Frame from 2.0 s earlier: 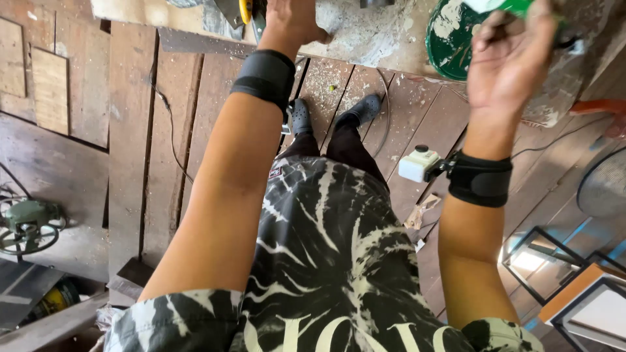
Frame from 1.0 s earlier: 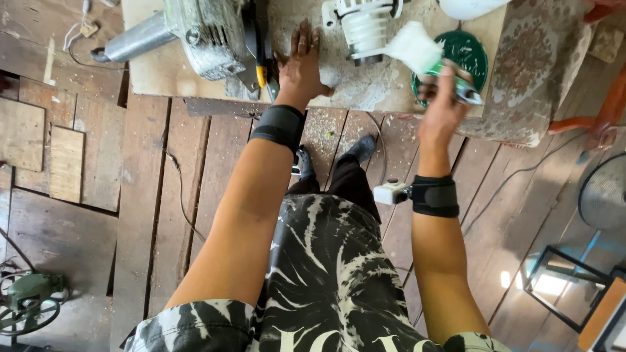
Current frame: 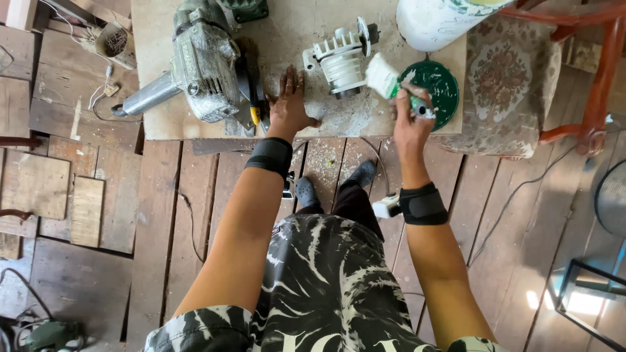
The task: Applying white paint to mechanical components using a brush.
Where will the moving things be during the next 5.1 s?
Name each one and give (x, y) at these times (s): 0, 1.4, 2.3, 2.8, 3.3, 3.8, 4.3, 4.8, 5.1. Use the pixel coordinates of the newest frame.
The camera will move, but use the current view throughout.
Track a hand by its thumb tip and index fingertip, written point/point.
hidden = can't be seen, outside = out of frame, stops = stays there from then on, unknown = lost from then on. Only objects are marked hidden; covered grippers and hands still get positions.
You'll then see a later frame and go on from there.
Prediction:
green-handled paintbrush: (399, 89) (335, 80) (321, 75) (349, 57) (406, 54) (337, 69) (325, 70) (316, 70) (321, 66)
left hand: (319, 129)/(300, 70) (310, 96)/(304, 66) (318, 92)/(305, 62) (324, 102)/(304, 60) (326, 104)/(304, 63) (328, 114)/(300, 63) stops
right hand: (402, 95)/(401, 87) (339, 83)/(336, 73) (326, 82)/(320, 72) (343, 65)/(342, 56) (404, 52)/(406, 52) (339, 74)/(337, 64) (326, 76)/(321, 67) (322, 73)/(319, 64) (326, 68)/(319, 60)

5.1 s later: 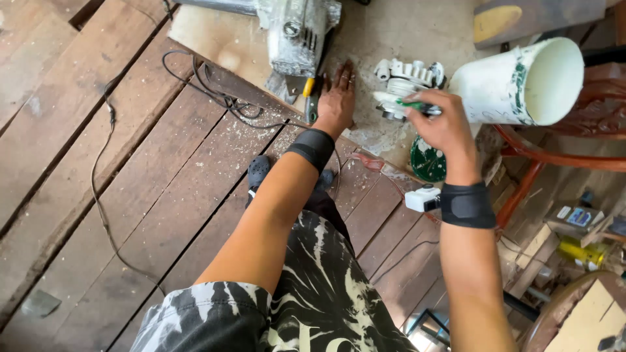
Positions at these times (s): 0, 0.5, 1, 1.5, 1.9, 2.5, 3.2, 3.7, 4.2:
green-handled paintbrush: (405, 104) (419, 124) (439, 138) (432, 137) (430, 139) (448, 151) (454, 144) (449, 140) (446, 133)
left hand: (349, 127)/(351, 71) (348, 131)/(350, 72) (342, 136)/(345, 76) (331, 141)/(336, 78) (324, 141)/(330, 80) stops
right hand: (408, 109)/(406, 97) (416, 131)/(418, 122) (441, 145)/(446, 136) (436, 145)/(436, 139) (428, 144)/(429, 141) (446, 155)/(449, 150) (459, 147)/(449, 143) (454, 141)/(447, 139) (447, 136)/(441, 136)

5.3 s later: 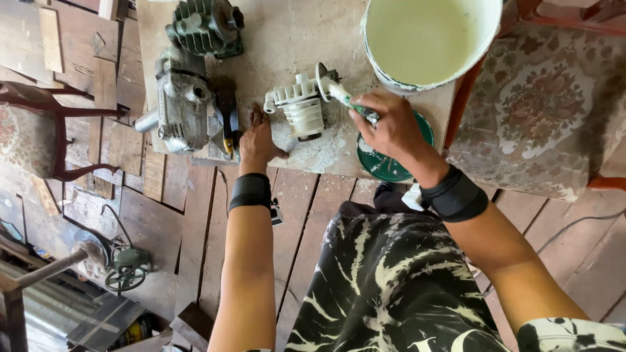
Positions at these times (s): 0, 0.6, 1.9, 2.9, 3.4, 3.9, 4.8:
green-handled paintbrush: (352, 102) (345, 95) (340, 86) (353, 112) (354, 110) (353, 90) (348, 102)
right hand: (351, 114)/(353, 107) (346, 110)/(346, 101) (338, 92)/(349, 94) (350, 118)/(361, 120) (350, 114)/(367, 120) (349, 97)/(365, 104) (355, 106)/(363, 107)

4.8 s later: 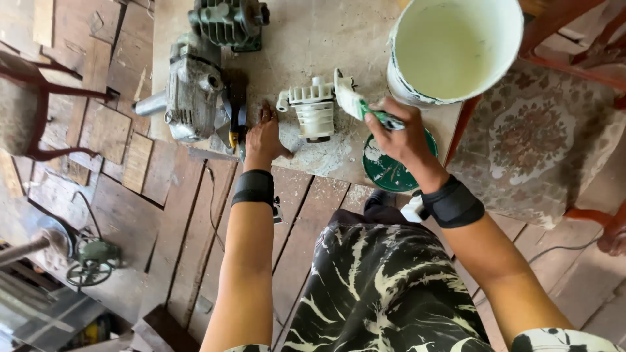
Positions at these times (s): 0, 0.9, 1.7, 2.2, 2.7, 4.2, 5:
green-handled paintbrush: (364, 109) (369, 107) (357, 115) (343, 153) (337, 167) (318, 120) (328, 100)
left hand: (290, 161)/(269, 105) (289, 157)/(274, 103) (290, 156)/(275, 104) (290, 157)/(273, 104) (291, 157)/(271, 103) (299, 111)/(294, 93) (301, 139)/(278, 101)
right hand: (371, 113)/(378, 116) (368, 119)/(370, 110) (360, 127)/(364, 121) (346, 164)/(349, 158) (342, 180)/(342, 174) (314, 126)/(326, 121) (337, 116)/(344, 105)

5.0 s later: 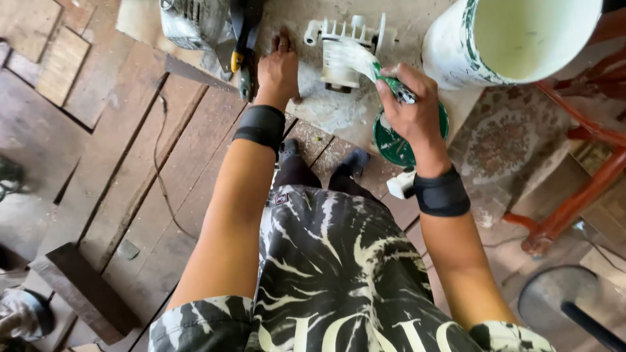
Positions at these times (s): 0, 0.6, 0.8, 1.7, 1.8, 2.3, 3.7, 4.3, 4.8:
green-handled paintbrush: (375, 71) (361, 83) (372, 81) (333, 74) (325, 72) (338, 67) (388, 85) (400, 100) (405, 94)
left hand: (297, 104)/(286, 55) (304, 88)/(303, 60) (313, 83)/(310, 57) (332, 79)/(330, 64) (333, 79)/(330, 63) (332, 77)/(328, 57) (322, 102)/(316, 50) (318, 120)/(312, 53) (318, 121)/(313, 54)
right hand: (378, 90)/(387, 83) (369, 93)/(375, 85) (371, 91)/(376, 82) (339, 88)/(336, 76) (331, 86)/(329, 74) (335, 73)/(335, 61) (390, 95)/(396, 86) (402, 110)/(404, 102) (406, 101)/(411, 93)

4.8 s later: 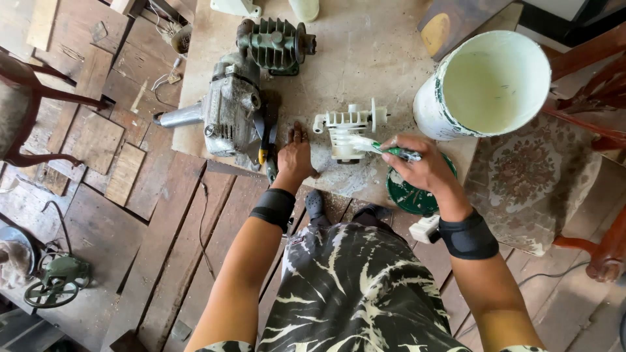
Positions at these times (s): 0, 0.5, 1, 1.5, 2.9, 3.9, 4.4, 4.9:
green-handled paintbrush: (381, 149) (364, 123) (332, 117) (320, 132) (338, 160) (336, 152) (302, 147) (295, 142)
left hand: (316, 178)/(300, 125) (316, 175)/(299, 122) (313, 159)/(299, 120) (309, 148)/(299, 122) (301, 150)/(291, 125) (305, 144)/(300, 127) (309, 140)/(304, 125) (306, 138)/(298, 118)
right hand: (385, 154)/(387, 147) (363, 128)/(365, 124) (330, 120)/(338, 117) (318, 138)/(328, 134) (337, 159)/(346, 158) (340, 153)/(349, 151) (305, 154)/(307, 146) (299, 150)/(295, 142)

